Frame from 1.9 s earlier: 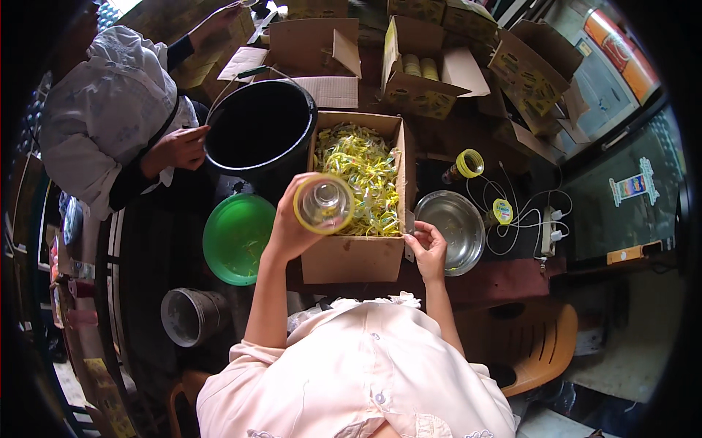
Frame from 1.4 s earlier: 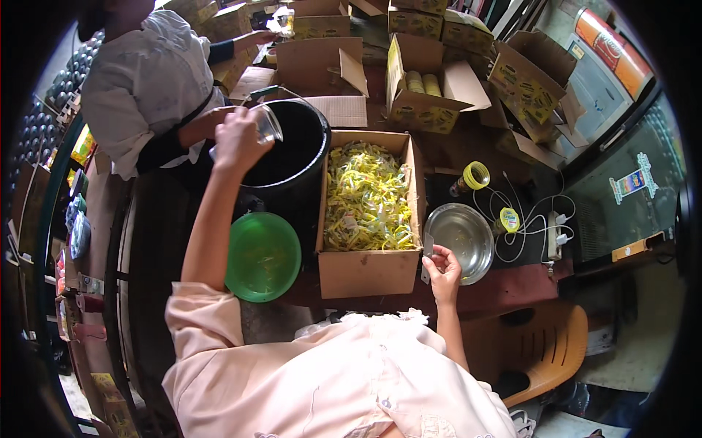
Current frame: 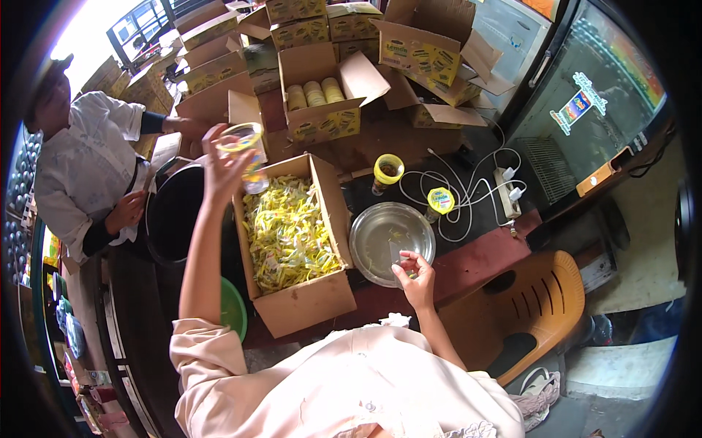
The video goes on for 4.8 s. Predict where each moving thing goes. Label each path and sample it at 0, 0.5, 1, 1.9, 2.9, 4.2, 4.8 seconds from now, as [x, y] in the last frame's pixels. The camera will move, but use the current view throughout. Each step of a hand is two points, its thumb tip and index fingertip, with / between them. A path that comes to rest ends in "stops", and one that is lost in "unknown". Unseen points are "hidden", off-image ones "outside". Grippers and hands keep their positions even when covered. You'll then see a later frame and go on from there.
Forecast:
clear plastic cup with yellow rim: [247, 153] [391, 145] [392, 169] [397, 176] stops
flat metal blade: [397, 257] [440, 261] [442, 254] [447, 239] [476, 229] [240, 241] [244, 234]
plastic drink cup with yellow Lemon lid: [440, 201] [440, 201] [440, 201] [440, 201] [404, 232] [252, 248] [254, 242]
left hand: [254, 155]/[227, 129] [390, 164]/[377, 136] [387, 194]/[384, 154] [399, 184]/[378, 145] [425, 249]/[398, 211] [271, 258]/[233, 233] [274, 253]/[236, 228]
right hand: [395, 268]/[401, 255] [437, 265]/[443, 256] [441, 258]/[446, 250] [445, 244]/[451, 235] [474, 230]/[485, 215] [260, 251]/[240, 242] [262, 244]/[244, 236]

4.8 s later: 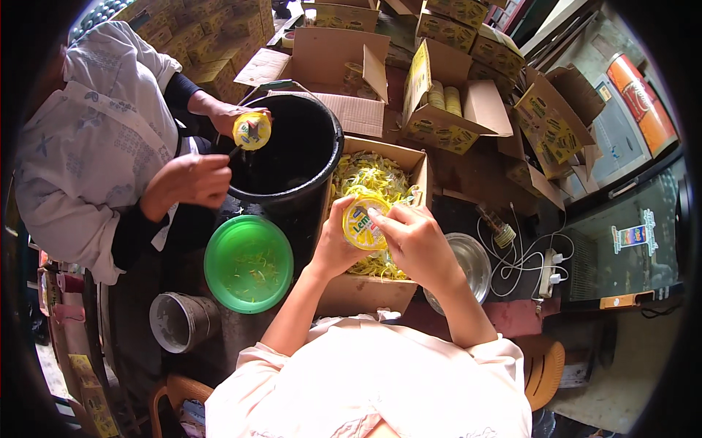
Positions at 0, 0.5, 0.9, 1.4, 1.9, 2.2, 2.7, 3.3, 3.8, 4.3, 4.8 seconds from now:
flat metal blade: [375, 216] [380, 227] [381, 221] [368, 230] [365, 234] [366, 234] [377, 230] [390, 226] [389, 214] hidden hidden
plastic drink cup with yellow Lemon lid: [367, 223] [356, 215] [362, 222] [368, 234] [367, 237] [368, 238] [370, 237] [363, 229] [364, 223] [367, 225] [366, 228]
left hand: [382, 244]/[356, 199] [374, 237]/[346, 194] [366, 250]/[365, 197] [364, 267]/[376, 207] [365, 270]/[376, 210] [365, 270]/[377, 210] [366, 265]/[377, 210] [360, 260]/[366, 206] [360, 252]/[366, 200] [363, 256]/[372, 200] [363, 258]/[371, 204]
right hand: [391, 237]/[376, 218] [411, 247]/[393, 229] [414, 232]/[393, 220] [393, 241]/[372, 234] [397, 250]/[368, 239] [398, 253]/[370, 241] [395, 245]/[370, 238] [418, 236]/[392, 232] [422, 229]/[399, 222] [409, 232]/[386, 229] [403, 235]/[379, 233]

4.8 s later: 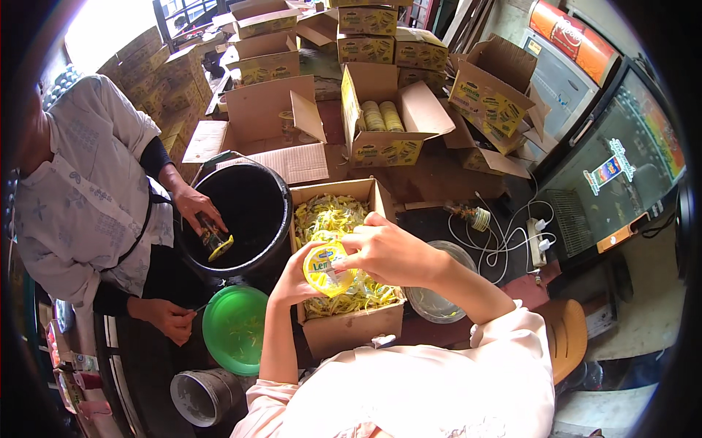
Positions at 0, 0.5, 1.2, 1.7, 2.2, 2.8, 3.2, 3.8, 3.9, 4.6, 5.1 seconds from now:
flat metal blade: hidden hidden [329, 234] [352, 268] [365, 288] [400, 304] [431, 301] [468, 277] [480, 272] [436, 283] [443, 284]
plastic drink cup with yellow Lemon lid: [329, 268] [327, 266] [308, 259] [244, 226] [228, 237] [220, 222] [234, 228] [226, 222] [219, 204] [235, 217] [237, 216]
left hand: [335, 295]/[329, 244] [333, 294]/[327, 242] [318, 284]/[305, 232] [259, 228]/[246, 208] [242, 250]/[223, 230] [232, 233]/[225, 207] [248, 239]/[236, 207] [222, 233]/[213, 191] [221, 238]/[211, 195] [233, 240]/[221, 206] [234, 240]/[223, 203]
right hand: [361, 265]/[338, 270] [357, 262]/[332, 267] [354, 241]/[338, 230] [363, 275]/[352, 264] [375, 294]/[368, 282] [408, 312]/[406, 298] [436, 307]/[436, 291] [470, 284]/[473, 270] [482, 281]/[486, 268] [432, 291]/[433, 277] [438, 298]/[436, 274]

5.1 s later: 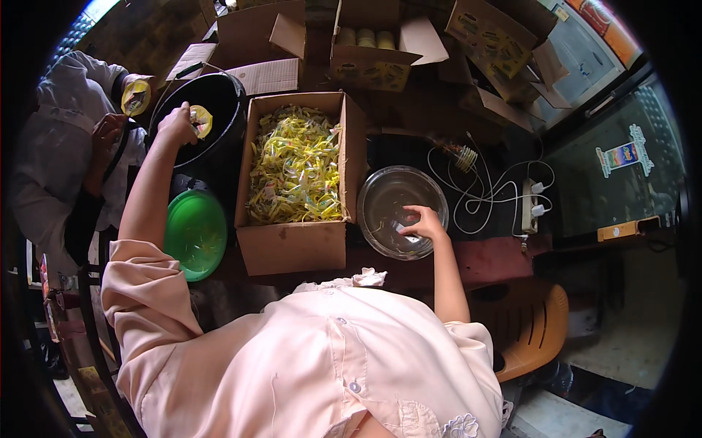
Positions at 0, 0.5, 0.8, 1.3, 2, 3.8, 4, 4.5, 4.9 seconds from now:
flat metal blade: [410, 220] [419, 224] [430, 224] [427, 223] [429, 215] [420, 195] [412, 175] [339, 175] [342, 179]
plastic drink cup with yellow Lemon lid: [196, 123] [194, 126] [197, 125] [186, 127] [176, 97] [299, 172] [305, 177] [305, 189] [306, 193]
left hand: [190, 145]/[185, 111] [189, 147]/[184, 115] [192, 143]/[189, 114] [184, 142]/[177, 127] [177, 117]/[164, 106] [295, 199]/[275, 153] [309, 206]/[289, 154] [319, 208]/[297, 162] [328, 220]/[300, 167]
right hand: [401, 235]/[405, 208] [413, 238]/[410, 206] [433, 241]/[432, 202] [435, 235]/[439, 195] [429, 226]/[438, 195] [417, 207]/[433, 188] [409, 187]/[420, 173] [355, 185]/[343, 180] [354, 192]/[344, 184]

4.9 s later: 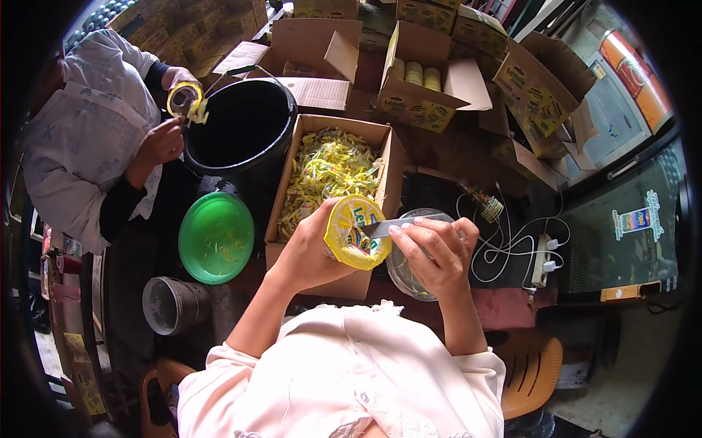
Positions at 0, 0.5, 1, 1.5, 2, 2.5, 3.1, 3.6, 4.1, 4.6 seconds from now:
flat metal blade: [395, 227] [392, 233] [398, 236] [400, 245] [419, 231] [415, 228] [420, 249] [429, 244] [429, 250] [428, 253]
plastic drink cup with yellow Lemon lid: [358, 232] [359, 237] [366, 249] [370, 266] [382, 246] [370, 229] [366, 249] [378, 265] [378, 276] [375, 280]
left hand: [372, 261]/[356, 207] [373, 265]/[362, 212] [370, 278]/[374, 226] [357, 300]/[386, 263] [372, 286]/[391, 207] [387, 238]/[365, 192] [382, 258]/[363, 216] [380, 281]/[383, 232] [371, 307]/[395, 250] [342, 315]/[379, 293]
right hand: [404, 241]/[397, 232] [402, 245]/[395, 240] [402, 248]/[399, 246] [405, 254]/[408, 260] [415, 243]/[416, 246] [409, 235]/[413, 247] [412, 255]/[423, 274] [419, 261]/[428, 269] [423, 265]/[427, 270] [420, 268]/[426, 273]

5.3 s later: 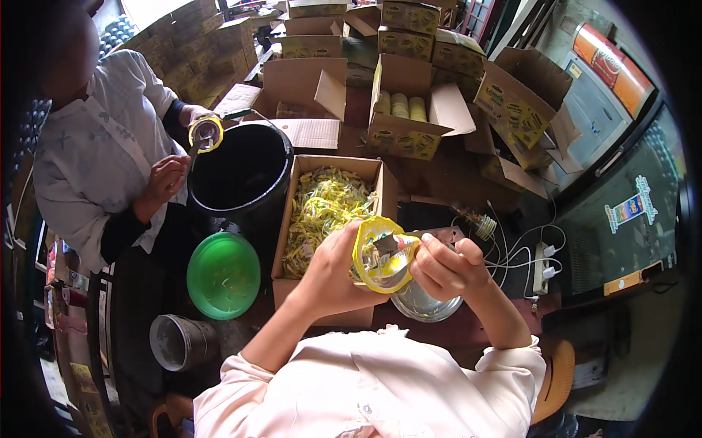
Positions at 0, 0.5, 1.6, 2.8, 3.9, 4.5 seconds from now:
flat metal blade: [419, 240] [425, 253] [428, 268] [401, 276] [429, 267] [424, 264]
plastic drink cup with yellow Lemon lid: [383, 255] [381, 270] [385, 290] [371, 289] [385, 269] [383, 264]
left hand: [384, 284]/[373, 227] [386, 282]/[371, 238] [378, 321]/[399, 277] [351, 325]/[391, 290] [392, 291]/[388, 239] [381, 290]/[386, 231]
right hand: [416, 250]/[424, 268] [420, 265]/[427, 281] [425, 286]/[430, 291] [412, 285]/[422, 299] [425, 284]/[436, 290] [421, 281]/[430, 284]

